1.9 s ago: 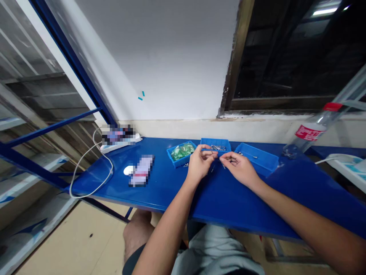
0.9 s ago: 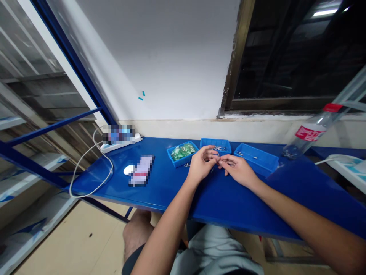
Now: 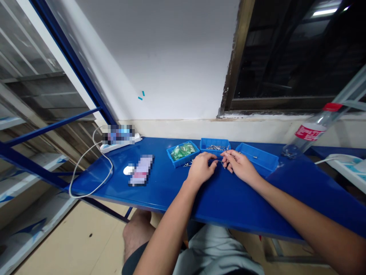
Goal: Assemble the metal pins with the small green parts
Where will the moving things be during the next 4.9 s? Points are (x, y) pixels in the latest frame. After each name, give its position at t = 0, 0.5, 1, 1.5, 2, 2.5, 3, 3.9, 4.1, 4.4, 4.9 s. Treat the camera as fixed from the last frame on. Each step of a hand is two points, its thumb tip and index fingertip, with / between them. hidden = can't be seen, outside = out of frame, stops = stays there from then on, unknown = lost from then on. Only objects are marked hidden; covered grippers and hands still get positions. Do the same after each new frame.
left hand: (218, 162)/(220, 159) (212, 170)/(220, 167) (214, 162)/(219, 161) (215, 160)/(216, 155) (216, 163)/(218, 156) (224, 160)/(223, 157) (217, 163)/(217, 155) (219, 158)/(213, 150) (221, 157)/(215, 150) (224, 161)/(223, 159) (219, 156)/(220, 154)
right hand: (225, 153)/(221, 157) (226, 152)/(222, 156) (224, 151)/(223, 159) (220, 160)/(219, 159) (220, 165)/(216, 162) (224, 161)/(222, 157) (219, 161)/(218, 161) (220, 162)/(218, 169) (219, 163)/(218, 169) (221, 162)/(220, 165) (222, 156)/(219, 160)

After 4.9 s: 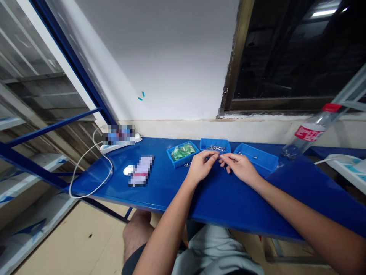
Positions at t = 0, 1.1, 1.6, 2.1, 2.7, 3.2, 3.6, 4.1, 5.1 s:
small metal pin assembly: (219, 156) (208, 152) (210, 153) (215, 155) (217, 157) stops
left hand: (219, 156)/(220, 155) (209, 148)/(212, 150) (210, 150)/(213, 152) (214, 155)/(216, 156) (216, 162)/(217, 153) (214, 163)/(216, 152) (216, 160)/(216, 153) (216, 164)/(219, 158) (218, 162)/(220, 161)
right hand: (222, 157)/(219, 160) (214, 169)/(209, 170) (216, 165)/(210, 164) (220, 158)/(218, 158) (219, 161)/(217, 156) (217, 162)/(217, 160) (219, 162)/(217, 159) stops

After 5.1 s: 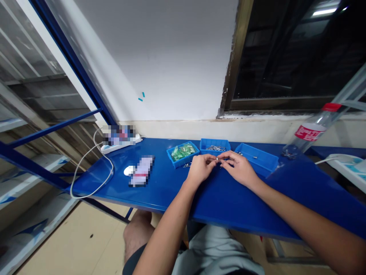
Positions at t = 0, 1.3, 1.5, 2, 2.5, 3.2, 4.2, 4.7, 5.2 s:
left hand: (218, 162)/(220, 161) (220, 161)/(223, 158) (223, 164)/(224, 158) (223, 174)/(226, 174) (214, 168)/(220, 170) (218, 162)/(220, 156) (217, 160)/(219, 146) (223, 161)/(223, 155) (218, 163)/(215, 145)
right hand: (220, 161)/(218, 159) (223, 159)/(223, 152) (226, 157)/(222, 153) (235, 153)/(237, 151) (222, 164)/(216, 162) (222, 163)/(218, 158) (220, 161)/(220, 152) (223, 160)/(222, 158) (221, 161)/(220, 163)

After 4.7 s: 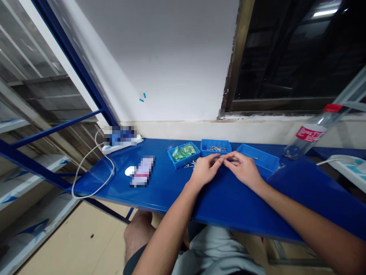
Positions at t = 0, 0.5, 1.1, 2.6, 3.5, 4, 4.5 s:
small metal pin assembly: (223, 158) (219, 160) (221, 159) (215, 158) (208, 153) (211, 154) (215, 157)
left hand: (224, 161)/(224, 156) (218, 164)/(216, 145) (221, 160)/(214, 147) (207, 148)/(205, 144) (208, 149)/(209, 147) (211, 152)/(213, 150) (215, 155)/(217, 153)
right hand: (224, 160)/(223, 159) (222, 161)/(221, 163) (225, 160)/(222, 166) (225, 152)/(224, 160) (214, 170)/(207, 168) (218, 166)/(213, 167) (220, 165)/(216, 166)

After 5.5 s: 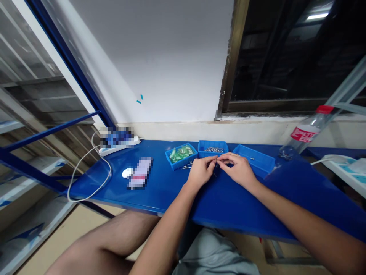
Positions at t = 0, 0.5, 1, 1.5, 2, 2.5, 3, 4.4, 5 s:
left hand: (215, 162)/(221, 158) (221, 161)/(222, 162) (216, 166)/(219, 163) (217, 160)/(219, 161) (218, 162)/(220, 162) (217, 162)/(216, 153) (217, 162)/(217, 155) (215, 162)/(217, 151) (217, 172)/(223, 166)
right hand: (219, 162)/(218, 161) (220, 162)/(219, 161) (218, 163)/(218, 161) (219, 162)/(217, 160) (220, 162)/(218, 160) (220, 162)/(221, 158) (220, 161)/(222, 155) (219, 161)/(218, 158) (236, 153)/(236, 153)

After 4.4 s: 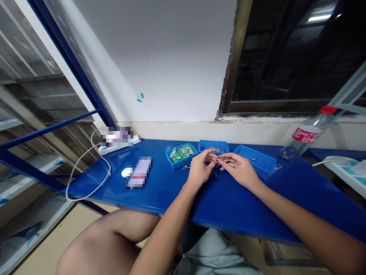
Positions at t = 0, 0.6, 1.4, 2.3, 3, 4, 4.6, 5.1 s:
left hand: (215, 162)/(218, 151) (217, 172)/(224, 167) (217, 168)/(223, 160) (221, 164)/(223, 162) (215, 165)/(219, 160) (218, 162)/(220, 159) (218, 165)/(222, 162) (218, 162)/(219, 156)
right hand: (220, 161)/(219, 158) (237, 153)/(237, 153) (218, 165)/(218, 163) (222, 165)/(219, 163) (219, 165)/(218, 159) (220, 163)/(218, 159) (220, 162)/(220, 159) (221, 162)/(223, 155)

